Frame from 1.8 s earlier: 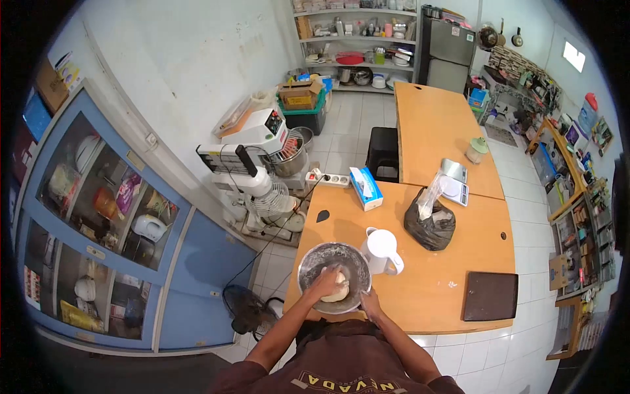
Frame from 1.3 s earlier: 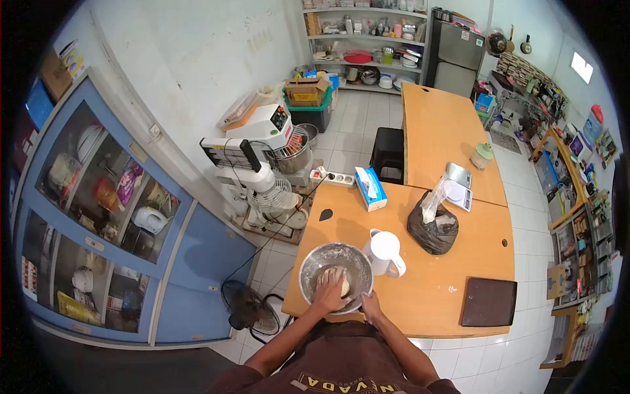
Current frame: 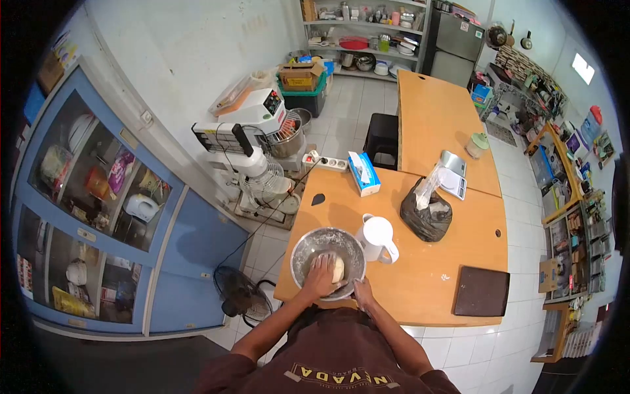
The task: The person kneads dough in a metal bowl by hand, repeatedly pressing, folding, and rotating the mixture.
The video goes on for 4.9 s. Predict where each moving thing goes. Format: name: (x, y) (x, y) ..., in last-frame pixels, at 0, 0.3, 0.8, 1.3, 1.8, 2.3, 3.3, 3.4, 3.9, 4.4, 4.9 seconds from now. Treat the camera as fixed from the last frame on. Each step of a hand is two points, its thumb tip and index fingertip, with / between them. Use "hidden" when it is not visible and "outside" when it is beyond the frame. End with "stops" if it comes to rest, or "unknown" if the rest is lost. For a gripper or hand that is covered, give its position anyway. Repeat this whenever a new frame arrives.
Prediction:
left hand: (343, 281)/(332, 255) (345, 264)/(334, 252) (339, 277)/(338, 259) (343, 281)/(333, 258) (343, 260)/(331, 253) (342, 280)/(336, 252) (338, 275)/(338, 255) (338, 272)/(337, 250) (345, 266)/(334, 245) (341, 251)/(331, 248) (334, 271)/(331, 259)

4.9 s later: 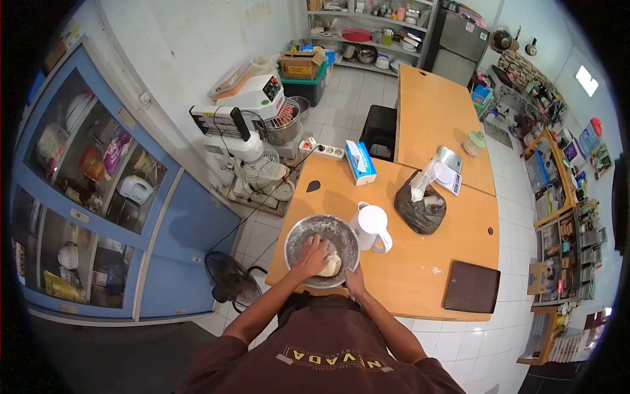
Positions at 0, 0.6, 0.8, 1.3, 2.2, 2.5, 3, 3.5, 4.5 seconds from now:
lump of pale dough: (329, 264) (325, 253) (325, 252) (329, 252) (326, 243) (327, 254) (328, 258) (330, 254) (317, 247)
left hand: (328, 258)/(325, 245) (341, 252)/(326, 239) (341, 249)/(327, 239) (336, 241)/(325, 236) (330, 245)/(322, 228) (328, 255)/(325, 238) (333, 267)/(338, 249) (338, 262)/(339, 246) (324, 251)/(327, 228)

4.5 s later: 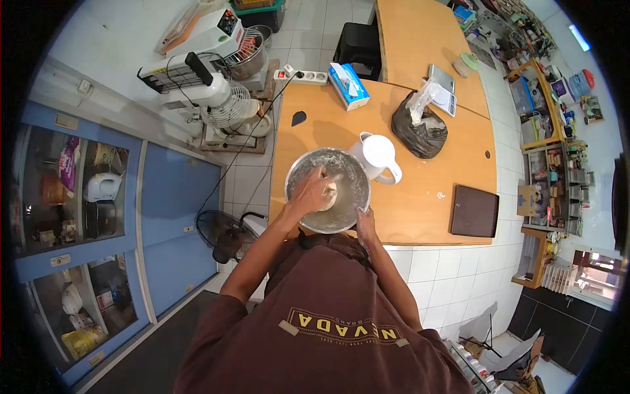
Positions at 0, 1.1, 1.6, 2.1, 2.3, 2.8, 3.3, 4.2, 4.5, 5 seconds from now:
left hand: (334, 197)/(332, 170) (339, 190)/(332, 170) (341, 206)/(334, 182) (347, 189)/(332, 178) (346, 186)/(332, 169) (345, 193)/(335, 174) (347, 183)/(336, 177) (350, 195)/(337, 186) (349, 181)/(336, 179) (346, 196)/(341, 183)

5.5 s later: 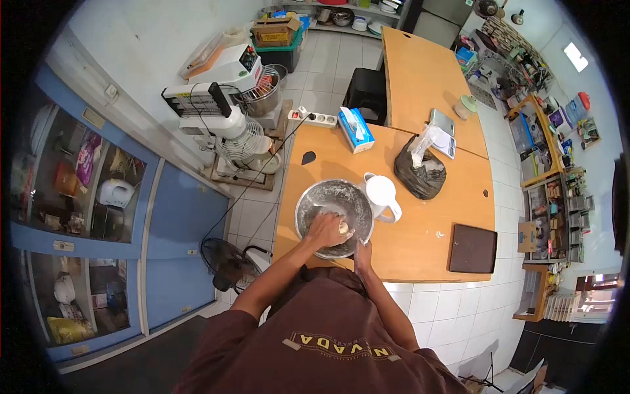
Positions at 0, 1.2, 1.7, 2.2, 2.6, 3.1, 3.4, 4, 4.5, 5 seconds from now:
left hand: (350, 232)/(342, 220) (348, 232)/(345, 219) (353, 218)/(342, 217) (338, 221)/(349, 202) (355, 220)/(350, 207) (356, 227)/(351, 217) (345, 209)/(339, 206) (343, 228)/(340, 217) (353, 218)/(342, 218) (354, 215)/(345, 209)

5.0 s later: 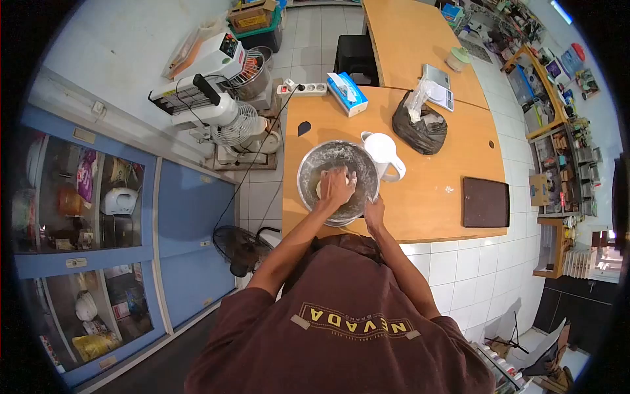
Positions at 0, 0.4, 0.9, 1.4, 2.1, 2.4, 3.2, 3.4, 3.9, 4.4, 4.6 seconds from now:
lump of pale dough: (335, 185) (335, 202) (336, 204) (336, 199) (339, 194) stops
left hand: (355, 176)/(346, 172) (351, 194)/(346, 185) (353, 192)/(343, 189) (355, 181)/(341, 181) (344, 212)/(329, 175) (346, 208)/(326, 177) (342, 203)/(338, 176) (346, 202)/(343, 183) (359, 180)/(344, 178) (339, 195)/(340, 181) (349, 194)/(343, 183)

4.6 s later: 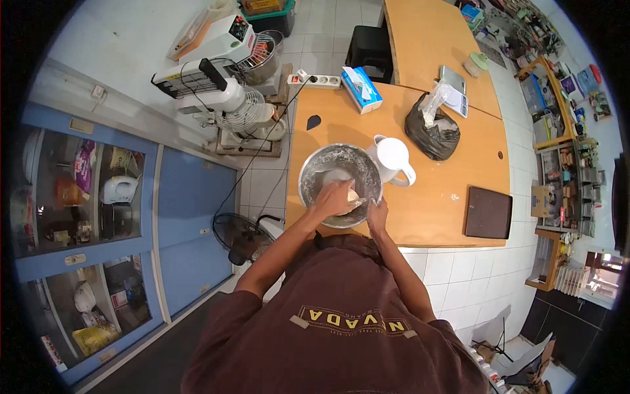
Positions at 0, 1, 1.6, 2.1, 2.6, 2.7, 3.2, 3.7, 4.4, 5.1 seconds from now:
lump of pale dough: (348, 200) (347, 194) (342, 191) (342, 189) (339, 192) (339, 193) (338, 190) stops
left hand: (358, 200)/(352, 187) (343, 181)/(338, 162) (308, 178)/(308, 158) (309, 178)/(307, 160) (310, 179)/(308, 160) (309, 179)/(307, 159) (309, 178)/(306, 159) (310, 180)/(305, 159) (312, 181)/(308, 160) (312, 183)/(310, 162)
right hand: (371, 198)/(371, 191) (370, 196)/(375, 189) (336, 206)/(331, 184) (337, 207)/(323, 192) (338, 206)/(331, 180) (337, 209)/(329, 183) (326, 192)/(334, 180) (328, 193)/(339, 174) (332, 205)/(329, 185) (327, 196)/(330, 179)

